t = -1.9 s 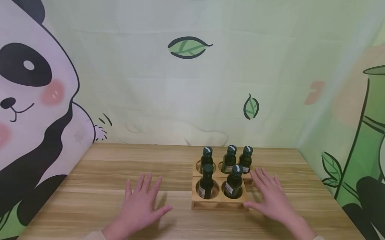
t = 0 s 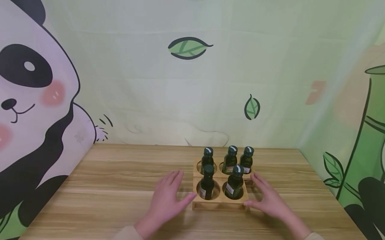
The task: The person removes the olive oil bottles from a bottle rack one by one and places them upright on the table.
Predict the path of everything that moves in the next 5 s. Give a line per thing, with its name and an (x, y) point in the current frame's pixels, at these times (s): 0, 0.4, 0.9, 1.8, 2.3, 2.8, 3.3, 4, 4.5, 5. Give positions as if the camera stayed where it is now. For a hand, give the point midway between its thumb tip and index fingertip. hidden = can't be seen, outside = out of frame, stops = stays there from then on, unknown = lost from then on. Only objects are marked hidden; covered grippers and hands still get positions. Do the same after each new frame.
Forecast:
dark olive oil bottle: (207, 184) (207, 184) (207, 184) (207, 184) (207, 184) (208, 184) (208, 184) (209, 185) (209, 180) (206, 172)
left hand: (188, 176) (192, 176) (197, 173) (207, 169) (208, 167) (208, 167) (208, 168) (209, 168) (208, 162) (203, 156)

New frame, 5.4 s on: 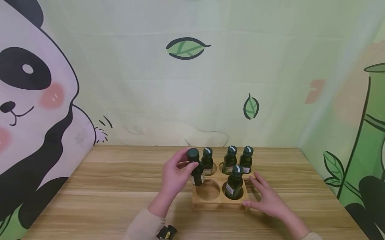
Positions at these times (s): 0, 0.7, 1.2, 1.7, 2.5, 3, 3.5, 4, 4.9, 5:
dark olive oil bottle: (196, 169) (182, 169) (176, 171) (170, 169) (164, 167) (160, 165) stops
left hand: (194, 153) (182, 154) (176, 155) (170, 155) (164, 152) (160, 151) (159, 151) stops

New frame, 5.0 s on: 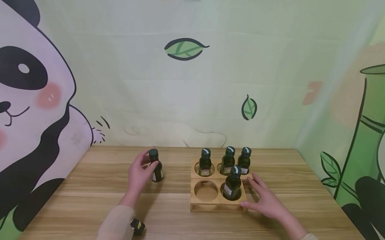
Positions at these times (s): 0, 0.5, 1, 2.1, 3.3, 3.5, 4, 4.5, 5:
left hand: (155, 153) (151, 157) (152, 162) (167, 169) (197, 171) (202, 172) (211, 174) (219, 171) (225, 170)

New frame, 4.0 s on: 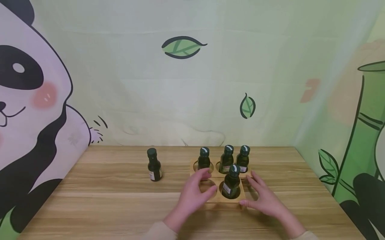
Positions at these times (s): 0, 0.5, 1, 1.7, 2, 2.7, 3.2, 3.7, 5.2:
dark olive oil bottle with striped cap: (231, 183) (231, 183) (231, 183) (231, 183) (232, 182) (232, 182) (233, 181) (232, 176) (200, 168)
left hand: (210, 173) (218, 170) (224, 169) (231, 165) (232, 165) (232, 166) (232, 165) (231, 159) (198, 150)

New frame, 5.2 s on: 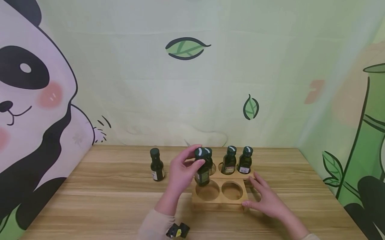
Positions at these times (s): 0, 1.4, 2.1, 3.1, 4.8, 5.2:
dark olive oil bottle with striped cap: (202, 168) (164, 170) (152, 171) (141, 168) (144, 166) (144, 166)
left hand: (200, 150) (164, 152) (151, 153) (141, 151) (144, 149) (144, 149)

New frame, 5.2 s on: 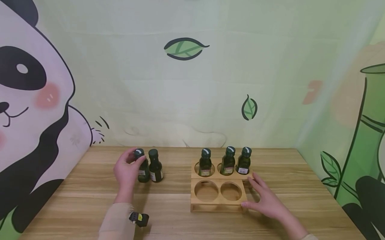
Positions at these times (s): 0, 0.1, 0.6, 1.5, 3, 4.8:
left hand: (142, 150) (142, 150) (142, 150) (138, 153) (152, 159) (193, 163)

